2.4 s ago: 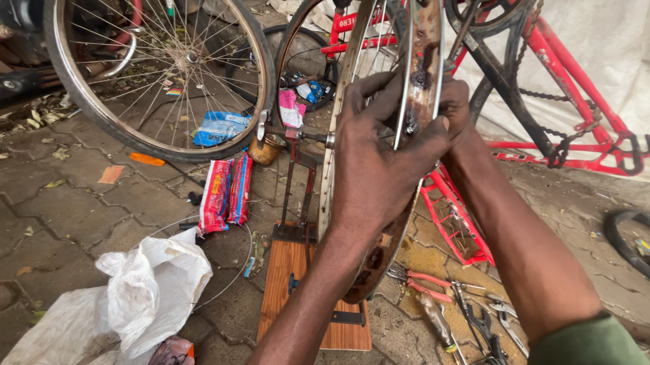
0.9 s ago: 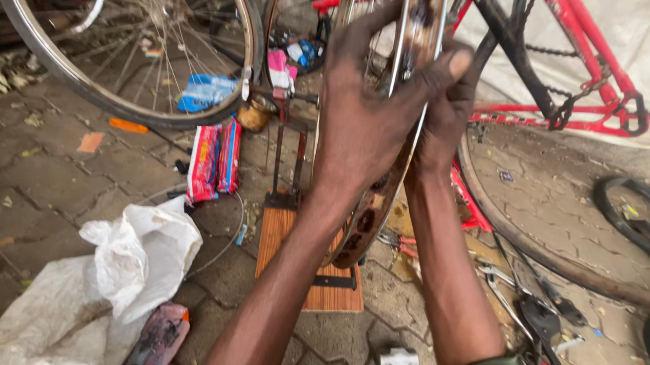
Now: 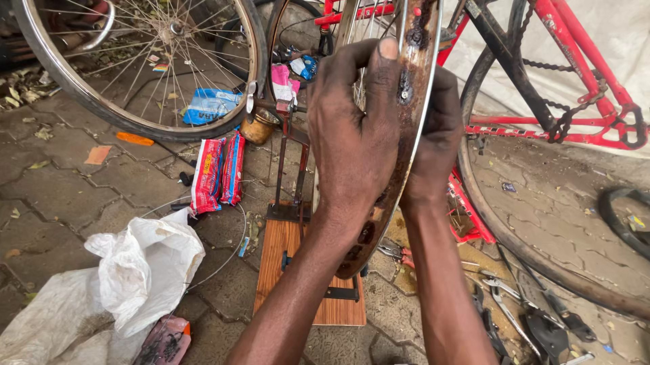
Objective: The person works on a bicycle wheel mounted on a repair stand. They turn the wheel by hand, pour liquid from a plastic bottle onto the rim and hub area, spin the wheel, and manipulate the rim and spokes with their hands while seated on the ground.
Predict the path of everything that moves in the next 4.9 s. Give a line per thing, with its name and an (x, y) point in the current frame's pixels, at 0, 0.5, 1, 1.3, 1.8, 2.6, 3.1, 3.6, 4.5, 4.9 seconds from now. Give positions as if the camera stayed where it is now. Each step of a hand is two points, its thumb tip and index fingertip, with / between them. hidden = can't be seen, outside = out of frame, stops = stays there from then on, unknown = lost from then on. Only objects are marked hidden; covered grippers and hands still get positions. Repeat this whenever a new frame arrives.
rusty tireless bicycle wheel: (396, 117) (400, 129) (392, 134) (391, 139) (390, 138) (387, 130) (388, 128) (389, 123) (397, 117) (401, 115)
left hand: (391, 53)/(381, 58) (371, 67)/(392, 84) (359, 94)/(382, 116) (351, 95)/(376, 112) (388, 82)/(392, 102) (365, 85)/(384, 108) (367, 174)/(332, 106) (402, 197)/(365, 97) (415, 182)/(352, 63) (427, 181)/(395, 72)
right hand: (388, 107)/(408, 83) (380, 98)/(412, 57) (379, 99)/(406, 58) (366, 94)/(404, 59) (383, 111)/(402, 62) (372, 99)/(405, 81) (407, 110)/(419, 99) (390, 81)/(384, 64) (396, 103)/(408, 89) (408, 99)/(411, 89)

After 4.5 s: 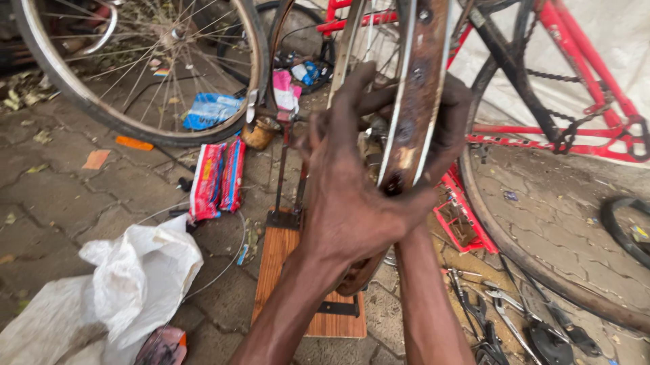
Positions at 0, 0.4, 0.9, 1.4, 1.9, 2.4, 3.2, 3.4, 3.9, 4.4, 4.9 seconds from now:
rusty tireless bicycle wheel: (401, 127) (406, 125) (414, 126) (418, 125) (412, 128) (400, 138) (397, 124) (397, 127) (398, 125) (394, 121) (396, 120)
left hand: (420, 194)/(357, 72) (432, 192)/(401, 82) (440, 190)/(402, 73) (439, 188)/(413, 86) (436, 177)/(371, 63) (424, 155)/(398, 89) (432, 162)/(382, 66) (428, 167)/(385, 70) (425, 168)/(361, 51) (426, 159)/(393, 53) (430, 154)/(386, 49)
right hand: (400, 112)/(412, 99) (412, 109)/(415, 98) (436, 80)/(427, 75) (448, 65)/(430, 64) (422, 70)/(413, 66) (420, 81)/(416, 74) (402, 100)/(421, 71) (401, 90)/(405, 60) (413, 43)/(369, 53) (402, 100)/(418, 58) (398, 92)/(426, 52)

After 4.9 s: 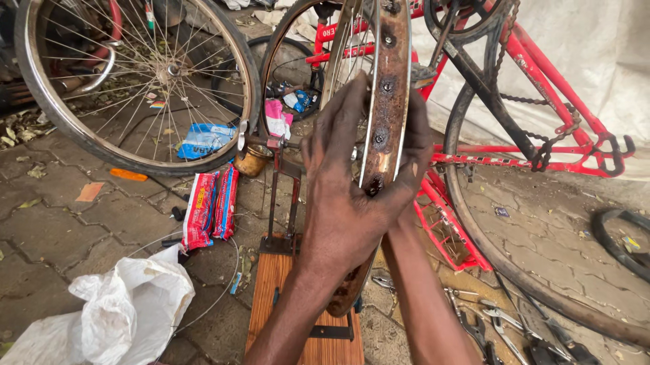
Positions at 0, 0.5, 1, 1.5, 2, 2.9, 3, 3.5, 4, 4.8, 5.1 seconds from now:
rusty tireless bicycle wheel: (378, 147) (380, 147) (382, 148) (388, 137) (388, 137) (385, 145) (385, 141) (380, 176) (377, 173) (383, 178) (383, 172)
round silver spoke wrench: hidden hidden hidden hidden hidden hidden hidden (405, 156) (403, 164) (374, 132) (362, 119)
left hand: (411, 178)/(363, 84) (411, 184)/(370, 89) (410, 183)/(364, 85) (439, 137)/(378, 59) (391, 134)/(360, 75) (404, 130)/(382, 91) (400, 130)/(379, 90) (376, 114)/(376, 135) (375, 124)/(375, 151) (387, 131)/(371, 111) (389, 129)/(359, 127)
right hand: (378, 120)/(402, 84) (389, 117)/(400, 108) (389, 111)/(388, 99) (398, 123)/(397, 109) (405, 140)/(405, 121) (401, 131)/(383, 111) (396, 135)/(378, 122) (395, 172)/(434, 154) (390, 178)/(432, 154) (393, 135)/(392, 110) (386, 136)/(378, 120)

